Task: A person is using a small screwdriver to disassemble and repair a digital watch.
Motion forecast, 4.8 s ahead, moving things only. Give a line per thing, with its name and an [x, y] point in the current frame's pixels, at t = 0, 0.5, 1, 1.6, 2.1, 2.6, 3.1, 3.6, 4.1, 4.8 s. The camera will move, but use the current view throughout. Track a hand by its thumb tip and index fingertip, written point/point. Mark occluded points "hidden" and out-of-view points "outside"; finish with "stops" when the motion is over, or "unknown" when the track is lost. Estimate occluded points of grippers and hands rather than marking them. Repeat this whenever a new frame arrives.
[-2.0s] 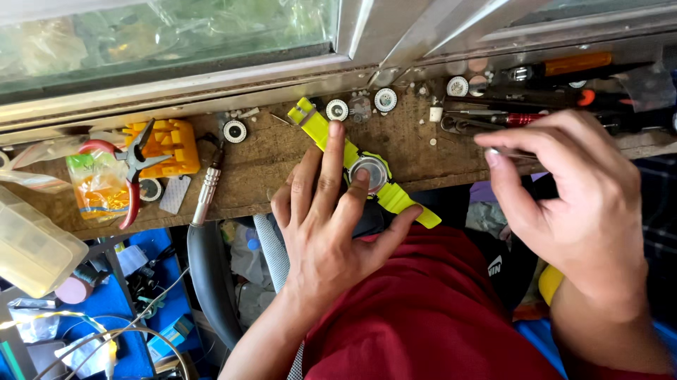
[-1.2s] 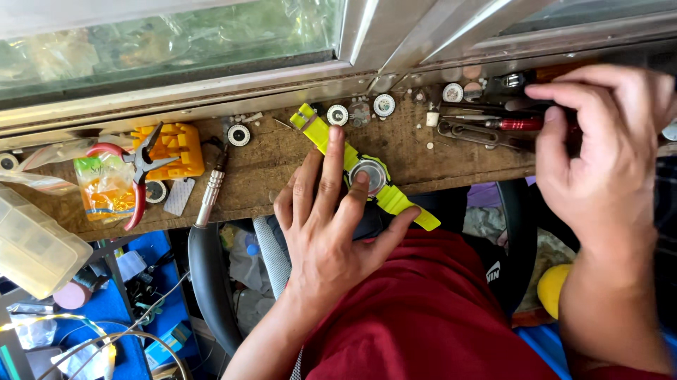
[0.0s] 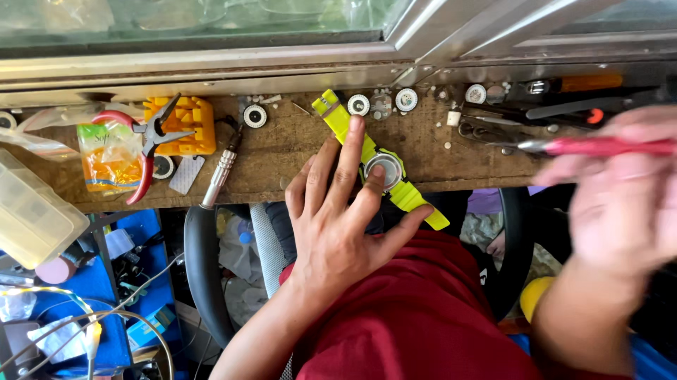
red precision screwdriver: [603, 147] [513, 162] [516, 159] [523, 160] [518, 157] [521, 156] stops
right hand: [632, 155]/[624, 134] [523, 167]/[528, 157] [526, 165]/[535, 156] [536, 162]/[541, 155] [530, 158]/[534, 150] [531, 158]/[539, 149] [533, 156]/[538, 151] [538, 157]/[542, 150] [538, 150]/[545, 141] [537, 151]/[541, 141]

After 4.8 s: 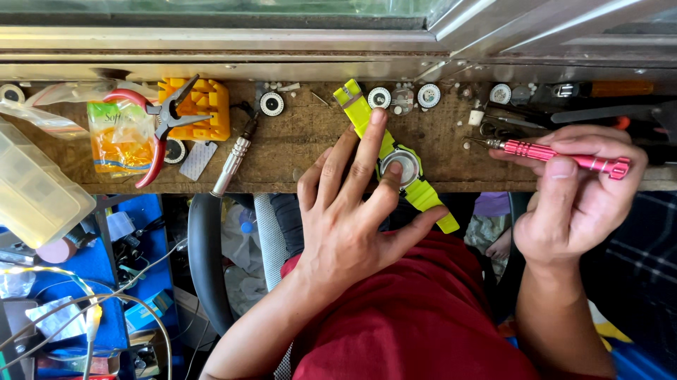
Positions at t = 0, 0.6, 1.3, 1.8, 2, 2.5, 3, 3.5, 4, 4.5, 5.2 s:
red precision screwdriver: [556, 156] [551, 175] [516, 181] [479, 169] [473, 170] [477, 171] [470, 177] [445, 168] [442, 157] [448, 151] [447, 145]
left hand: [449, 202]/[393, 182] [447, 203]/[392, 183] [442, 203]/[389, 183] [438, 201]/[389, 180] [434, 200]/[387, 179] [435, 199]/[387, 178] [427, 196]/[388, 176] [415, 198]/[387, 178] [425, 197]/[385, 170] [429, 201]/[388, 168] [429, 197]/[384, 184]
right hand: [565, 155]/[569, 145] [563, 177]/[564, 168] [526, 182]/[535, 174] [488, 177]/[500, 160] [483, 178]/[495, 162] [484, 177]/[497, 161] [436, 179]/[445, 156] [394, 184]/[410, 160] [391, 178]/[409, 158] [395, 174]/[412, 154] [412, 150]/[408, 141]

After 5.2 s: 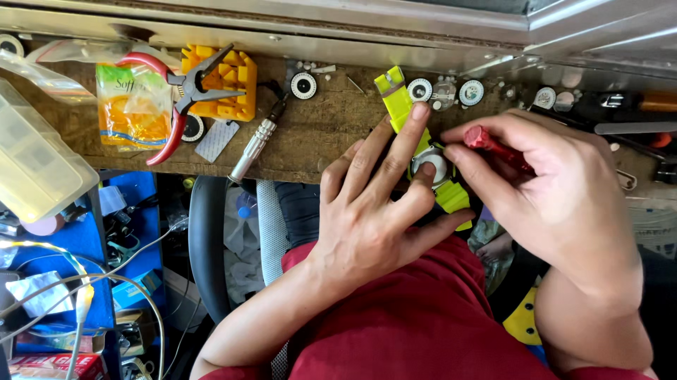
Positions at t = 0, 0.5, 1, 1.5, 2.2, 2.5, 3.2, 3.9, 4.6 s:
red precision screwdriver: [497, 149] [481, 133] [483, 142] [463, 154] [463, 150] [479, 138] [466, 163] [474, 148] [473, 149]
left hand: [472, 204]/[423, 185] [468, 205]/[422, 184] [462, 205]/[416, 187] [458, 205]/[412, 189] [455, 207]/[412, 192] [456, 208]/[413, 192] [458, 209]/[412, 195] [457, 204]/[411, 197] [454, 202]/[413, 194]
right hand: [457, 151]/[453, 141] [444, 142]/[461, 137] [434, 144]/[436, 136] [437, 132]/[430, 141] [440, 137]/[432, 141] [431, 143]/[432, 141] [440, 138]/[432, 141] [438, 140]/[437, 137] [445, 137]/[436, 138]

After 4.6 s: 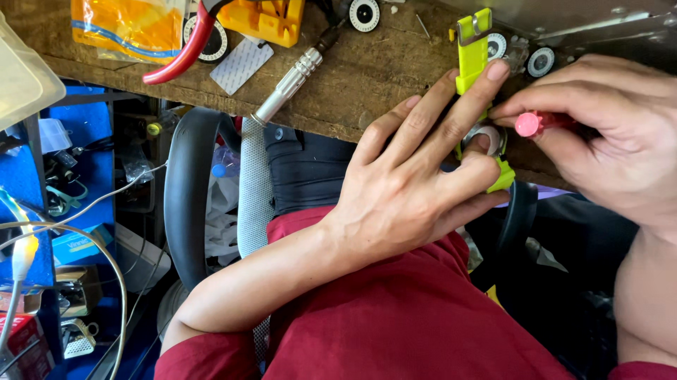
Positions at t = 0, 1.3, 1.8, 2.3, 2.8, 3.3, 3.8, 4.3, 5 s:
red precision screwdriver: [544, 122] [563, 116] [543, 110] [557, 111] [558, 110] [563, 108] [557, 91] [557, 94] [660, 127]
neon yellow digital watch: [482, 141] [482, 134] [489, 136] [487, 138] [485, 139] [485, 139] [486, 139] [492, 140] [496, 137]
left hand: [517, 178]/[472, 164] [525, 183]/[472, 165] [527, 184]/[479, 156] [525, 182]/[473, 161] [523, 181]/[473, 161] [528, 186]/[472, 162] [523, 182]/[469, 169] [531, 184]/[480, 160] [534, 188]/[481, 163]
right hand: [511, 105]/[503, 104] [499, 111]/[528, 107] [511, 105]/[531, 97] [508, 111]/[508, 106] [506, 109]/[511, 100] [505, 109]/[516, 103] [492, 112]/[504, 104] [509, 107]/[505, 91] outside/[649, 84]

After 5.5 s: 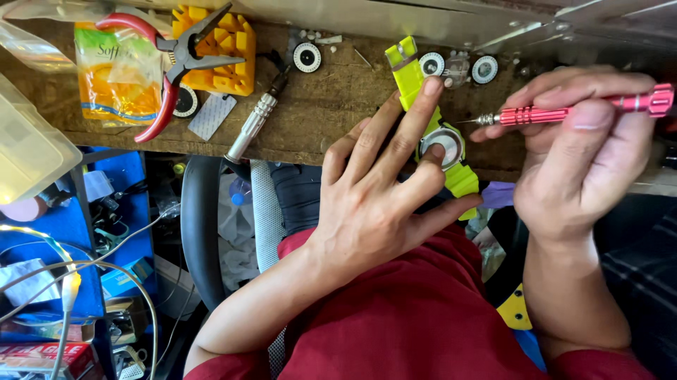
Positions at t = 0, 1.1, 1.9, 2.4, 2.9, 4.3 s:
red precision screwdriver: [566, 112] [559, 112] [542, 131] [525, 143] [512, 142] [512, 128]
right hand: [596, 97]/[565, 101] [583, 97]/[552, 99] [469, 137]/[519, 118] [476, 166]/[508, 92] [475, 164]/[489, 116] [457, 146]/[500, 112]

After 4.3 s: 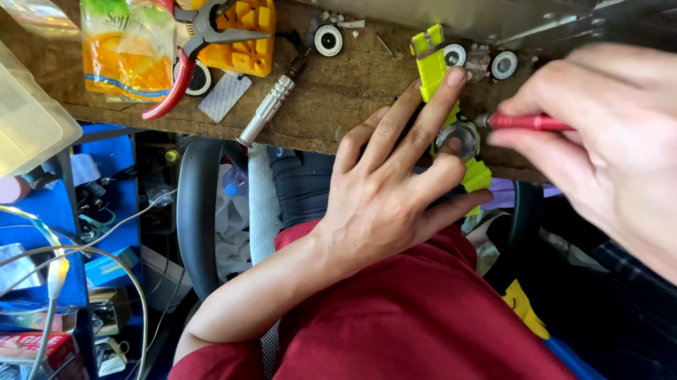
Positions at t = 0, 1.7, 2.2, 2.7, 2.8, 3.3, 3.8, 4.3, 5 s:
red precision screwdriver: [534, 122] hidden hidden [505, 122] [504, 120] [504, 120] [594, 81] [572, 127] [552, 169]
neon yellow digital watch: [457, 140] [457, 140] [462, 142] [461, 142] [466, 144] [467, 141] [472, 143] [476, 142] [467, 144]
left hand: [497, 187]/[445, 169] [494, 181]/[443, 165] [498, 181]/[450, 162] [499, 182]/[450, 167] [503, 184]/[452, 166] [511, 183]/[453, 172] [515, 189]/[467, 154] [522, 188]/[475, 150] [506, 187]/[459, 167]

